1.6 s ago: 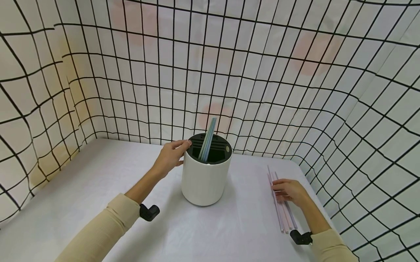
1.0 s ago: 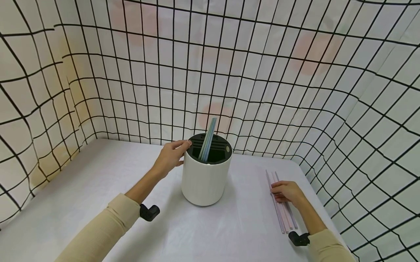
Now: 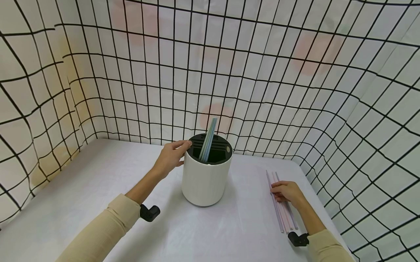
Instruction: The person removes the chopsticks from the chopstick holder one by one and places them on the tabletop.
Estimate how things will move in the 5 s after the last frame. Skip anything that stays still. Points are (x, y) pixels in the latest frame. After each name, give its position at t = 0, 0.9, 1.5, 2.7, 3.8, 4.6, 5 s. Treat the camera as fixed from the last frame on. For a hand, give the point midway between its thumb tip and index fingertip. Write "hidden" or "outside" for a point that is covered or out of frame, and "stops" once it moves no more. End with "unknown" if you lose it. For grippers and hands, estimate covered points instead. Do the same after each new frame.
light blue chopstick: (209, 141) (209, 141) (209, 141) (210, 141) (227, 126) (263, 122) (272, 142)
right hand: (273, 188) (268, 171) (238, 145) (212, 145) (232, 121) (270, 112) (277, 127)

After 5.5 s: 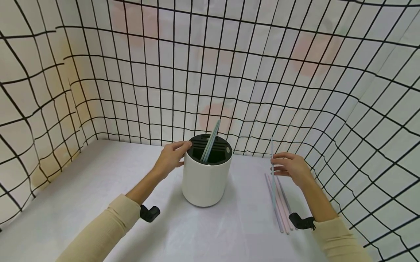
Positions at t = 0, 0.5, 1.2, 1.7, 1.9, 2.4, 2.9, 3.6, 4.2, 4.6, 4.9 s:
light blue chopstick: (273, 173) (271, 195) (270, 200) stops
right hand: (275, 158) (270, 178) (269, 185) (269, 185) (269, 186) (269, 187) (268, 175) (228, 139) (214, 144) stops

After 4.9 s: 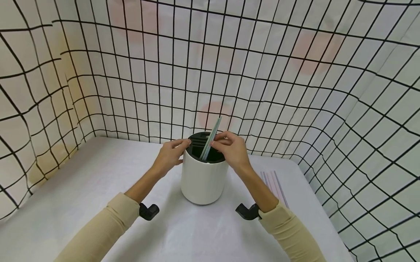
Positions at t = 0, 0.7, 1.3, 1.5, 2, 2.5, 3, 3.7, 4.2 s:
light blue chopstick: (212, 140) (233, 122) (264, 129) (268, 140) (265, 165) (264, 191) (264, 197) (264, 199) (265, 211)
right hand: (215, 141) (241, 114) (272, 116) (274, 126) (268, 149) (266, 170) (265, 181) (265, 183) (267, 179)

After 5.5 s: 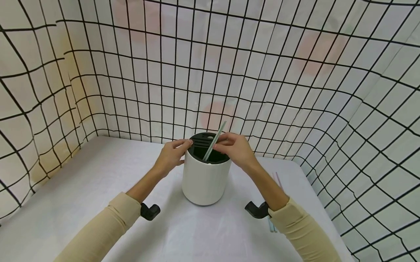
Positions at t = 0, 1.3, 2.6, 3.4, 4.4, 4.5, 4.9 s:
pale green chopstick: (215, 141) (228, 128) (272, 157) (264, 193) (263, 202) stops
right hand: (217, 144) (234, 123) (276, 142) (266, 172) (263, 184) stops

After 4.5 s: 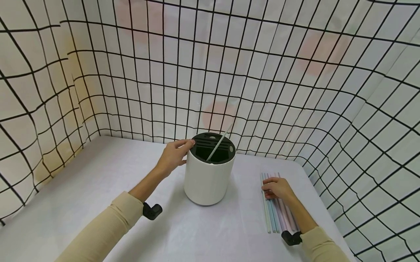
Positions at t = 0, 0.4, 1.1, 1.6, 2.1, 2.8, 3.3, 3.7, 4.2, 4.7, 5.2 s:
pale green chopstick: (220, 142) (220, 142) (220, 142) (220, 142) (220, 142) (221, 141) (237, 122) (260, 119) (267, 159) (263, 189) (261, 197)
right hand: (265, 185) (264, 185) (262, 164) (233, 143) (220, 147) (223, 142) (244, 116) (267, 104) (271, 141) (265, 164) (261, 179)

